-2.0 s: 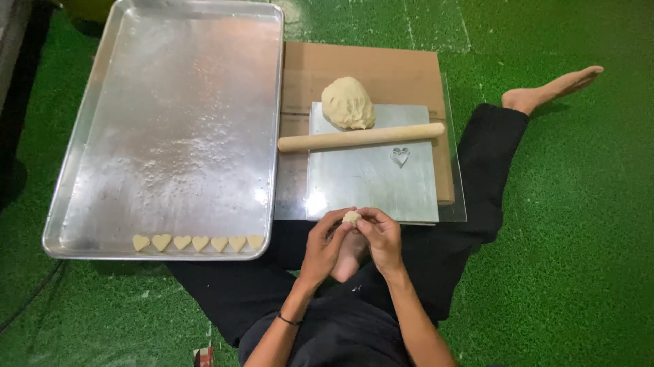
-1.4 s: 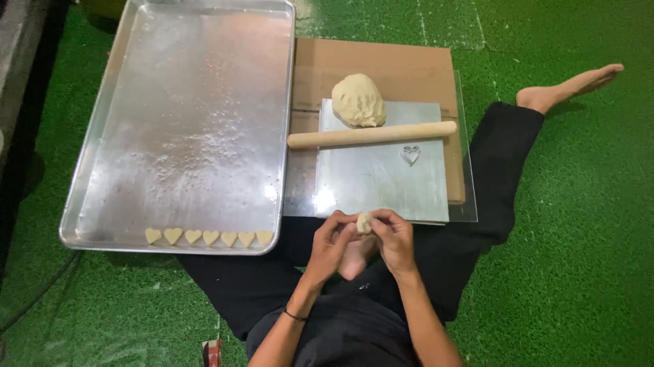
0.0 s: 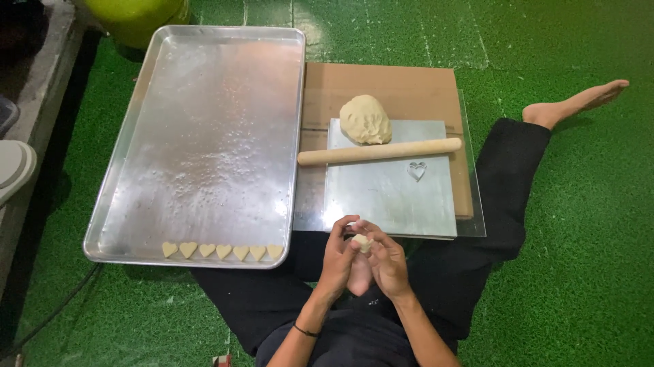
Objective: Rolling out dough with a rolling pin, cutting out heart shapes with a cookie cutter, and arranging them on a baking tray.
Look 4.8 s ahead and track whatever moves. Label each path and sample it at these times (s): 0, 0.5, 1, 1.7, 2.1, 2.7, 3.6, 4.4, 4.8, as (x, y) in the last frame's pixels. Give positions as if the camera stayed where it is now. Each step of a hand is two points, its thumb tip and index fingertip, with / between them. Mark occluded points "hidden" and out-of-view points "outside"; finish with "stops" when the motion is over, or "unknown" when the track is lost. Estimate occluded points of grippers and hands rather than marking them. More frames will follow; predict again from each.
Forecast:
small piece of dough: (361, 243) (372, 235) (357, 239) (357, 247) (342, 256) hidden hidden hidden hidden
left hand: (358, 239)/(358, 215) (370, 245)/(369, 226) (364, 239)/(358, 234) (352, 239)/(356, 218) (326, 235)/(350, 215) (337, 256)/(337, 223) (327, 259)/(348, 226) (328, 246)/(361, 215) (338, 241)/(367, 213)
right hand: (372, 240)/(365, 241) (372, 241)/(376, 228) (362, 247)/(358, 230) (362, 256)/(362, 254) (346, 262)/(344, 246) (340, 296)/(307, 246) (359, 291)/(345, 234) (328, 260)/(355, 224) (346, 309)/(330, 244)

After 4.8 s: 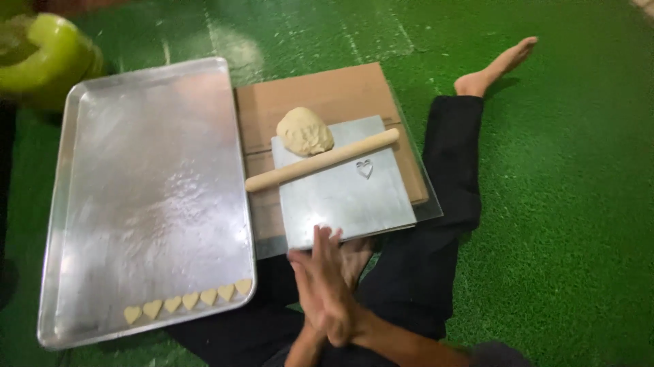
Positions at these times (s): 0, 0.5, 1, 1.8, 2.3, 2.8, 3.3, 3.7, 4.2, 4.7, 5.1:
small piece of dough: hidden hidden hidden hidden hidden hidden (305, 270) (327, 249) (329, 254) (317, 257) (323, 261)
left hand: (296, 263)/(322, 226) (278, 273)/(313, 225) (294, 270)/(317, 236) (282, 272)/(319, 229) (266, 281)/(304, 224) (284, 280)/(321, 229) (275, 240)/(294, 223) (331, 258)/(325, 237) (334, 260)/(326, 245) (321, 258)/(316, 240) (326, 262)/(320, 248)
right hand: (309, 337)/(284, 272) (298, 332)/(276, 262) (297, 343)/(285, 262) (294, 346)/(273, 271) (303, 351)/(280, 278) (320, 339)/(296, 263) (299, 277)/(296, 258) (331, 251)/(330, 241) (335, 256)/(335, 249) (331, 261)/(328, 253) (328, 261)/(329, 256)

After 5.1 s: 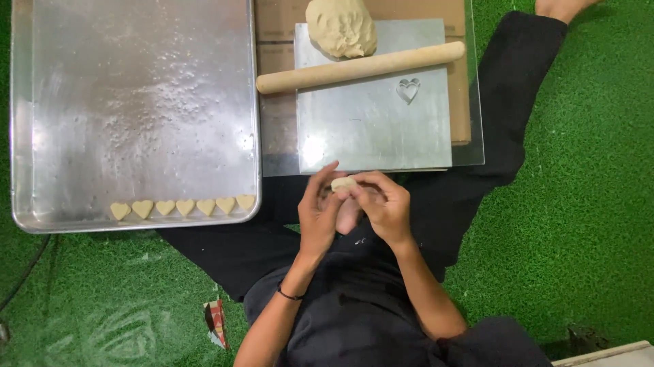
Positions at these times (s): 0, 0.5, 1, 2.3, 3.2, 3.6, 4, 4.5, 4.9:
small piece of dough: (343, 185) (347, 185) (352, 186) (349, 188) (346, 188) (352, 182) (372, 134) (369, 132) (367, 131)
metal heart-shaped cookie cutter: (409, 90) (409, 90) (409, 90) (409, 90) (409, 90) (417, 42) (402, 37) (410, 31) (410, 31)
left hand: (347, 187)/(344, 170) (347, 189)/(348, 179) (361, 194)/(352, 173) (355, 191)/(354, 186) (352, 194)/(351, 185) (358, 186)/(360, 178) (369, 136)/(371, 117) (338, 107)/(342, 87) (337, 107)/(342, 89)
right hand: (350, 186)/(350, 180) (358, 183)/(353, 177) (357, 183)/(356, 177) (359, 186)/(357, 175) (401, 108)/(408, 83) (412, 57)/(426, 26) (397, 55)/(404, 41) (345, 158)/(361, 115) (367, 134)/(364, 119)

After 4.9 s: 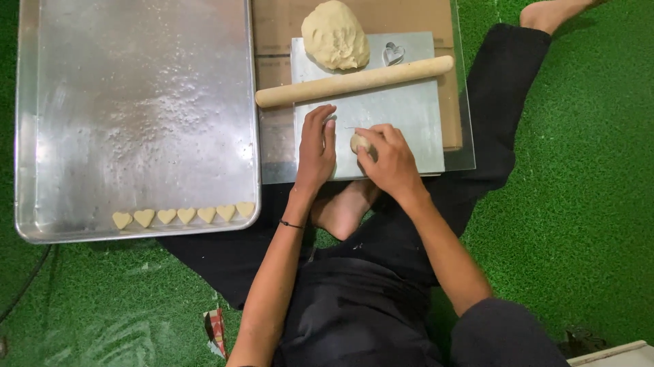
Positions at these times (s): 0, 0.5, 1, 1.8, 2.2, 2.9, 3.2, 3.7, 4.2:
small piece of dough: (361, 143) (365, 132) (365, 133) (365, 134) (374, 134) stops
wooden rolling pin: (355, 82) (355, 82) (355, 82) (355, 82) (354, 74) (377, 117) (381, 127) (383, 132) (382, 122)
left hand: (331, 121)/(335, 104) (334, 122)/(337, 106) (335, 123)/(339, 108) (339, 121)/(343, 108) (338, 117)/(340, 103) (340, 127)/(339, 106) (342, 134)/(337, 112) (347, 118)/(331, 98) (341, 99)/(321, 78)
right hand: (361, 147)/(358, 132) (352, 163)/(365, 122) (346, 166)/(364, 118) (345, 163)/(366, 119) (393, 69)/(391, 48) (422, 94)/(439, 103) (420, 105)/(425, 108) (417, 108)/(418, 86) (411, 88)/(425, 55)

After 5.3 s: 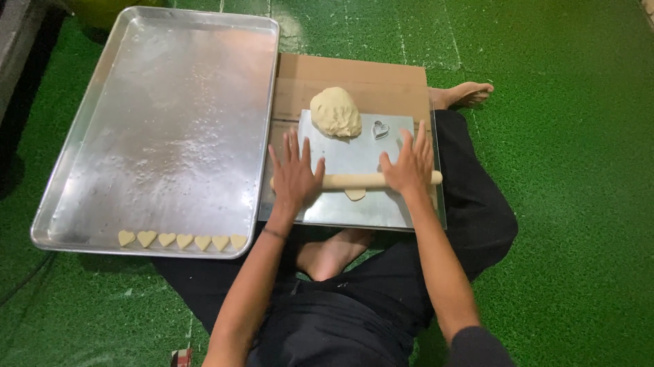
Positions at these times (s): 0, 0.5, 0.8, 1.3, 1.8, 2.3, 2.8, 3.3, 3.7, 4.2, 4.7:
wooden rolling pin: (357, 180) (355, 183) (351, 173) (351, 173) (349, 196) (352, 204) (351, 205) (350, 205) (351, 198) (347, 178) (345, 182)
left hand: (325, 159)/(307, 140) (325, 169)/(304, 150) (318, 147)/(300, 128) (318, 147)/(297, 127) (333, 208)/(315, 187) (332, 216)/(319, 198) (331, 217)/(317, 199) (331, 217)/(318, 199) (328, 210)/(315, 192) (333, 182)/(314, 157) (332, 184)/(319, 161)
right hand: (382, 156)/(402, 132) (379, 165)/(402, 139) (377, 144)/(402, 119) (377, 142)/(401, 120) (375, 180)/(389, 163) (350, 182)/(350, 173) (352, 182)/(350, 179) (359, 184)/(360, 174) (374, 177)/(380, 174) (369, 148)/(369, 134) (372, 159)/(375, 138)

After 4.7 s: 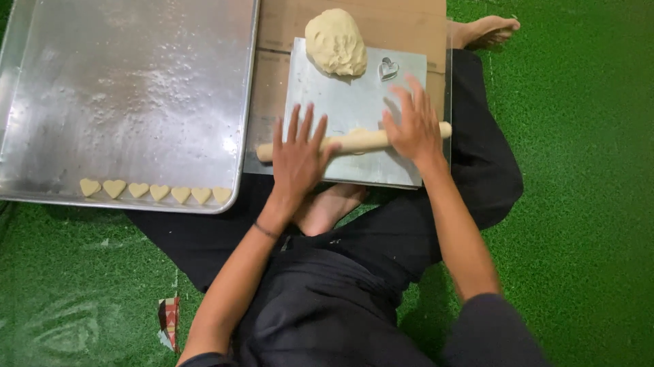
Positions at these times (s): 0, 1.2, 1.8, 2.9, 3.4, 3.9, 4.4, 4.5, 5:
wooden rolling pin: (355, 142) (358, 147) (357, 146) (352, 93) stops
metal heart-shaped cookie cutter: (387, 69) (387, 69) (387, 69) (365, 144) hidden hidden hidden hidden hidden
left hand: (339, 143)/(325, 115) (336, 149)/(329, 121) (337, 156)/(330, 130) (327, 104)/(325, 84) stops
right hand: (385, 114)/(392, 89) (385, 130)/(403, 107) (384, 134)/(398, 116) (358, 147)/(363, 133) (345, 106)/(339, 105) (343, 113)/(340, 111) stops

